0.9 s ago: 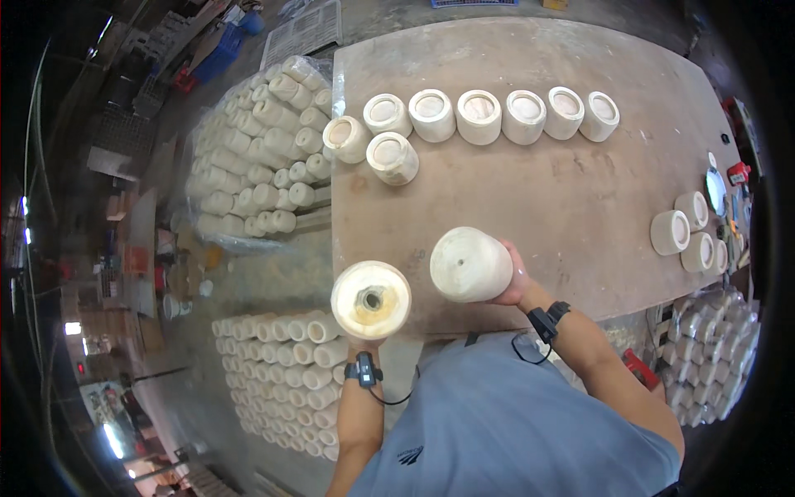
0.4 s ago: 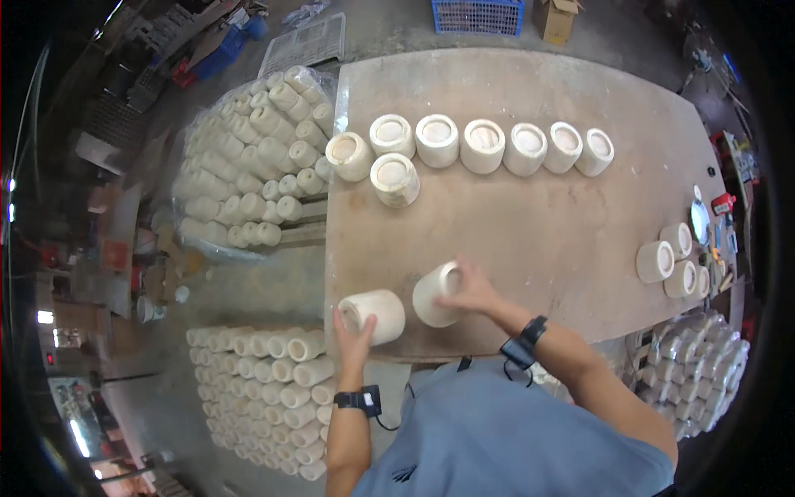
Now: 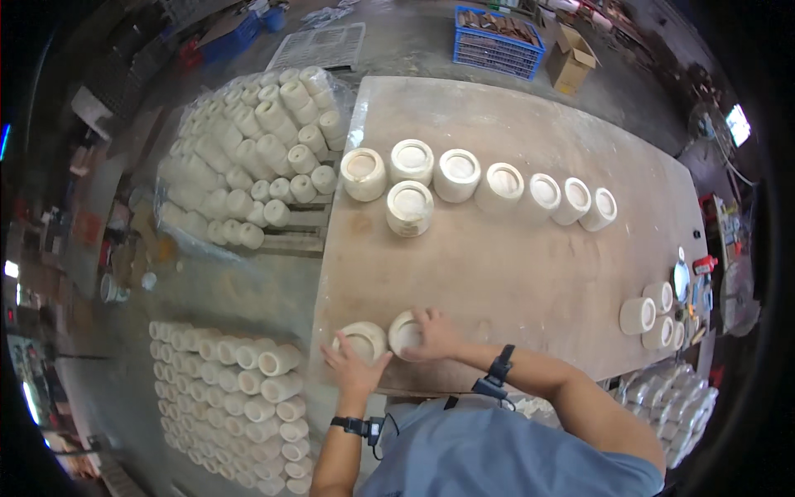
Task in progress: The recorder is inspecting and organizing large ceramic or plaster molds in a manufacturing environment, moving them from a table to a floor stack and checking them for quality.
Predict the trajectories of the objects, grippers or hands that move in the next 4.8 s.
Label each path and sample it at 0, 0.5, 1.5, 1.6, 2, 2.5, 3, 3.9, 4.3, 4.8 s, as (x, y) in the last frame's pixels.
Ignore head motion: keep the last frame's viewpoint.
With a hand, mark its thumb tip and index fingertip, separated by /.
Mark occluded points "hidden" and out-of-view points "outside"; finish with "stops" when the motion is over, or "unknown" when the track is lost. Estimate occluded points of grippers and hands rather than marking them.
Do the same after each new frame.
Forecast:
cream mold with brown and gray stain: (410, 209) (406, 203) (465, 324) (476, 332) (491, 336) (516, 349) (531, 358) (538, 365) (545, 365) (537, 361)
left hand: (387, 355)/(336, 335) (408, 364)/(367, 336) unknown
right hand: (405, 345)/(417, 297) (408, 228)/(418, 179) (486, 325)/(468, 271) (492, 334)/(478, 277) (502, 354)/(501, 281) (510, 365)/(518, 284) (525, 356)/(525, 285) (519, 382)/(537, 303) (513, 390)/(548, 305) (499, 388)/(553, 323)

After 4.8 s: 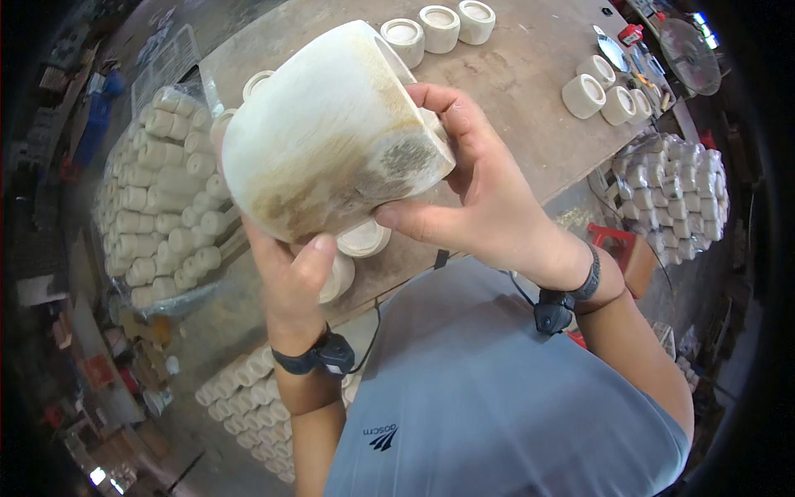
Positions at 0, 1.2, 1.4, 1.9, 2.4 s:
cream mold with brown and gray stain: (335, 134) (496, 214) (547, 210) (591, 223) (666, 261)
left hand: (329, 232)/(255, 143) (492, 207)/(483, 193) (536, 199)/(526, 190) (609, 195)/(603, 201) (682, 250)/(661, 244)
right hand: (391, 212)/(403, 103) (511, 273)/(508, 235) (575, 275)/(561, 239) (603, 317)/(597, 316) (622, 367)/(627, 367)

